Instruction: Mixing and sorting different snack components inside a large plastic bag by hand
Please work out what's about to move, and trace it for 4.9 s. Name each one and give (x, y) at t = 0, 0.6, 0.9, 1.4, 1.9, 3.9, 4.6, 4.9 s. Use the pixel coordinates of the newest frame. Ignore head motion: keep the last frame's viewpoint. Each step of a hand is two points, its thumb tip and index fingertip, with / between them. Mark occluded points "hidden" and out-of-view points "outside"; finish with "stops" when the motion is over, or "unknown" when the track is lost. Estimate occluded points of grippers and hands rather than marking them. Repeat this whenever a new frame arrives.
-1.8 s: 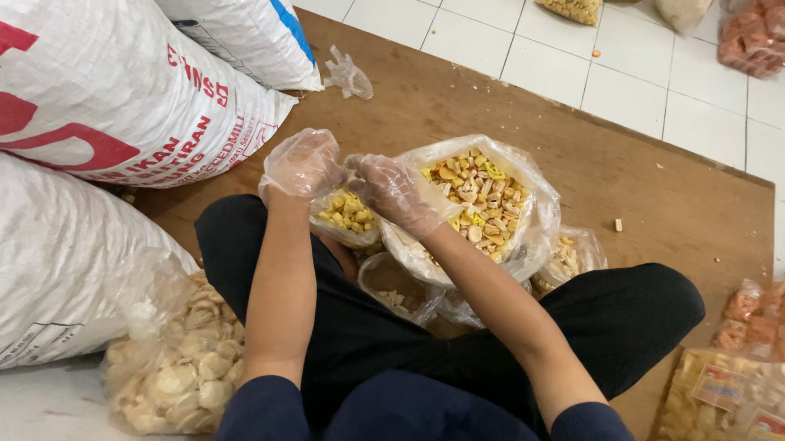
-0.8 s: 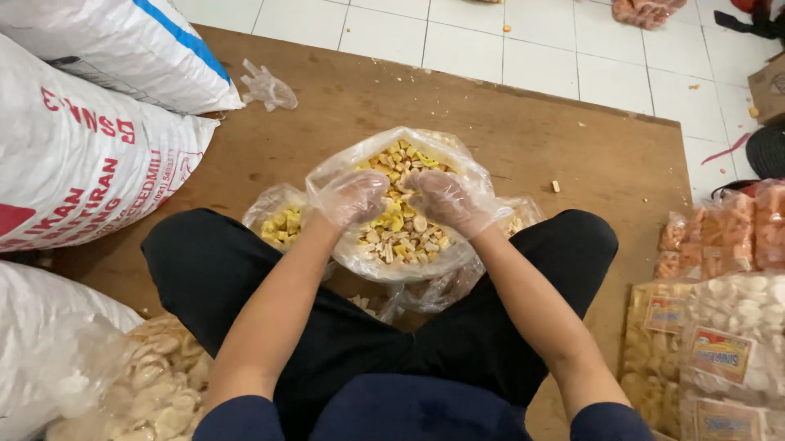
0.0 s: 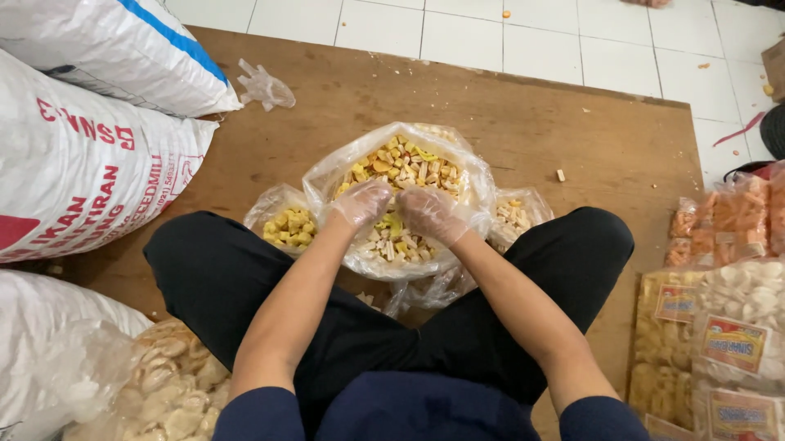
left hand: (381, 200)/(375, 208) (380, 183)/(381, 188) (380, 187)/(376, 192) (380, 186)/(379, 180) (310, 177)/(303, 173) (371, 206)/(367, 211) (366, 212)/(361, 221) (352, 230)/(358, 227)
right hand: (413, 193)/(417, 194) (415, 172)/(413, 175) (421, 183)/(424, 186) (405, 187)/(411, 185) (363, 194)/(363, 185) (421, 197)/(421, 190) (395, 206)/(392, 210) (390, 202)/(397, 214)

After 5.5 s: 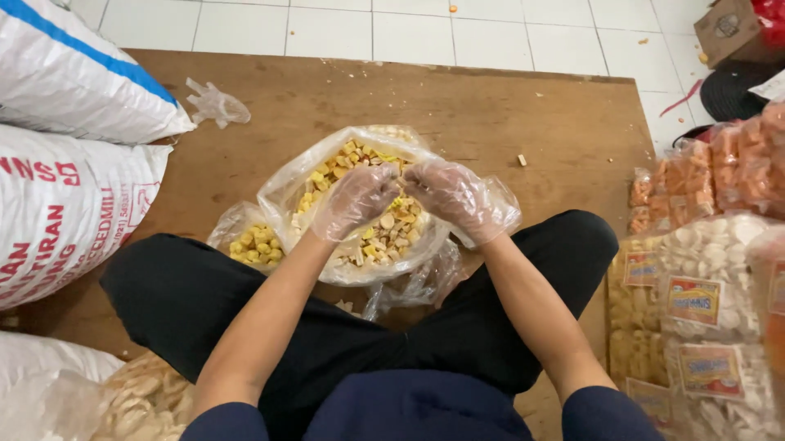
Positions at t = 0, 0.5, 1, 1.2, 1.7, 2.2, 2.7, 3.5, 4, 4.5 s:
handful of pale stick snacks: (402, 183) (496, 155) (538, 157) (546, 155) hidden hidden hidden hidden hidden hidden
left hand: (405, 186)/(396, 186) (491, 151)/(488, 155) (528, 158)/(523, 164) (518, 172)/(517, 149) (395, 201)/(383, 199) (353, 219)/(347, 229) (350, 204)/(342, 213) (428, 165)/(423, 169) (378, 187)/(387, 195) (378, 196)/(383, 191)
right hand: (404, 190)/(409, 182) (500, 165)/(507, 156) (533, 170)/(541, 165) (538, 164)/(548, 158) (442, 191)/(446, 180) (372, 208)/(370, 204) (384, 193)/(366, 190) (412, 196)/(421, 191) (399, 195)/(397, 206) (397, 193)/(391, 188)

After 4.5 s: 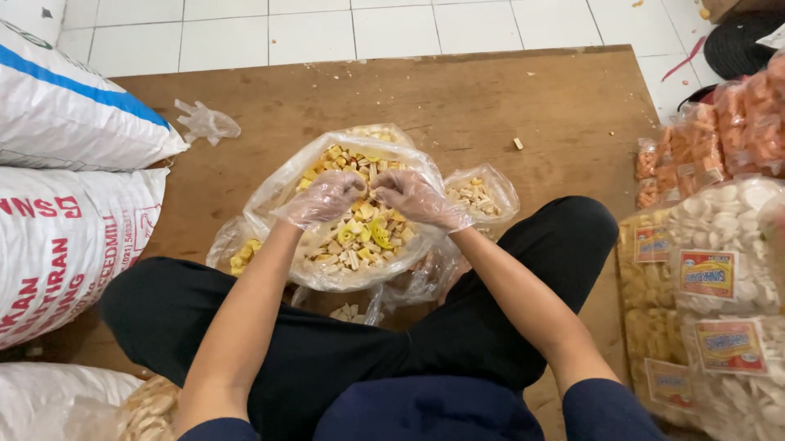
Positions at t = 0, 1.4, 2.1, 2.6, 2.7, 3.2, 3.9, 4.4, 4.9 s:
small whitish snack piece: hidden hidden hidden hidden hidden hidden hidden (355, 176) (333, 215)
left hand: (363, 199)/(369, 193) (491, 139)/(505, 143) (347, 195)/(342, 194) (341, 203)/(341, 214) (346, 202)/(347, 215) (348, 201)/(349, 211) (304, 195)/(292, 208) (300, 197)/(290, 207) (332, 233)/(318, 235)
right hand: (379, 194)/(373, 189) (509, 149)/(513, 142) (388, 203)/(383, 194) (370, 189)/(360, 195) (386, 190)/(359, 185) (386, 195)/(385, 200) (364, 194)/(371, 186) (354, 185)/(348, 176) (337, 223)/(329, 208)

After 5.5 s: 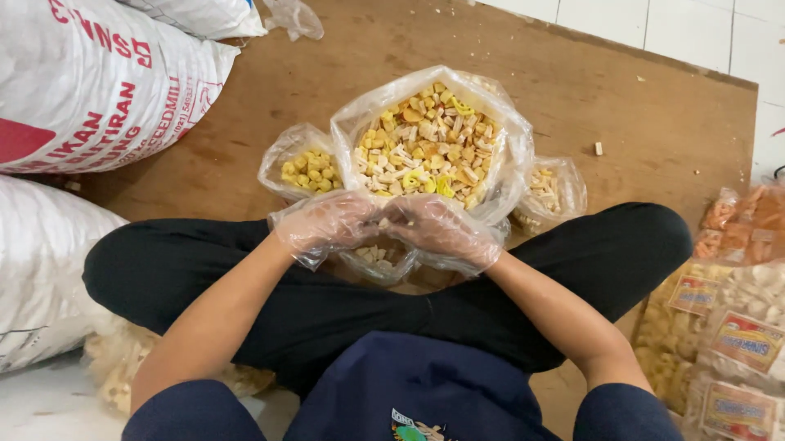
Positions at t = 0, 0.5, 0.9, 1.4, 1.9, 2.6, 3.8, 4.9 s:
left hand: (381, 236)/(364, 220) (386, 225)/(372, 216) (409, 185)/(406, 179) (426, 168)/(425, 168) (418, 169)/(413, 182) (385, 198)/(392, 185) (389, 214)/(376, 215) (401, 224)/(384, 219)
right hand: (384, 229)/(383, 219) (395, 219)/(389, 209) (459, 153)/(458, 145) (479, 172)/(477, 172) (449, 160)/(464, 169) (441, 169)/(445, 164) (406, 222)/(412, 223) (407, 213)/(415, 215)

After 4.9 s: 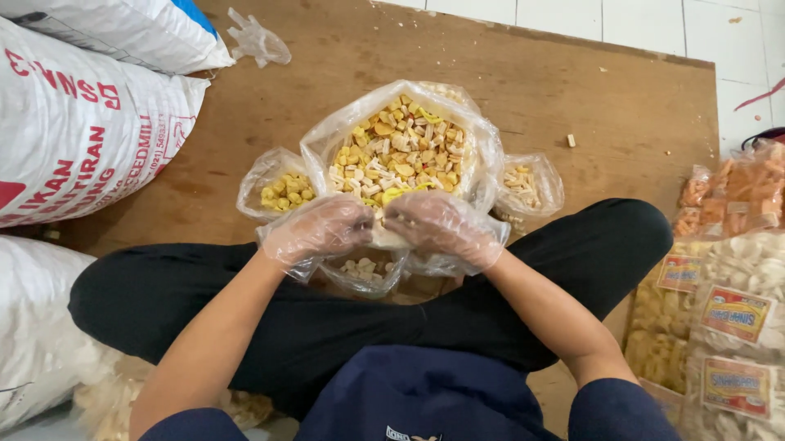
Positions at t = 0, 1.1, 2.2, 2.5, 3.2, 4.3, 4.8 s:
left hand: (380, 234)/(364, 231) (402, 197)/(403, 201) (371, 174)/(375, 181) (402, 178)/(404, 178) (385, 187)/(382, 195) (387, 165)/(382, 169) (379, 178)/(375, 190)
right hand: (384, 223)/(393, 223) (446, 194)/(447, 191) (432, 185)/(441, 194) (427, 194)/(435, 201) (429, 181)/(440, 196) (450, 160)/(458, 167) (456, 153)/(459, 156)

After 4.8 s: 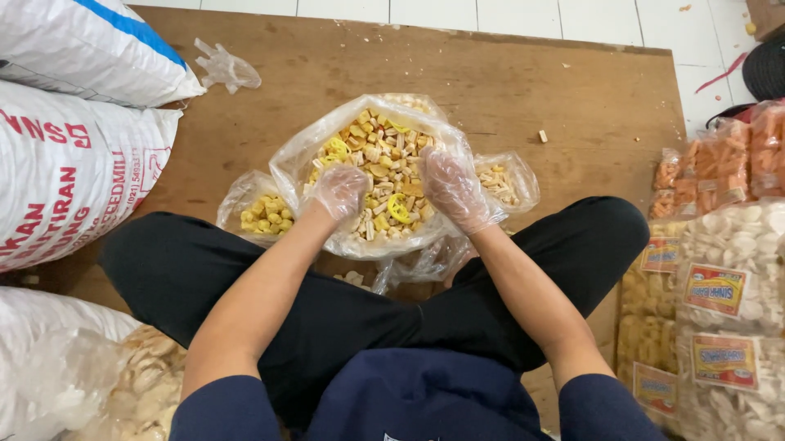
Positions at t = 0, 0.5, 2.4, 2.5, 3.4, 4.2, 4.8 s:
left hand: (353, 192)/(351, 205) (363, 205)/(364, 209) (379, 185)/(379, 180) (379, 185)/(381, 180) (386, 183)/(390, 177) (370, 207)/(376, 186) (368, 142)/(358, 146)
right hand: (423, 161)/(427, 164) (411, 206)/(419, 213) (428, 199)/(436, 194) (448, 175)/(463, 179) (415, 174)/(414, 183) (409, 177)/(413, 185) (407, 167)/(403, 167)

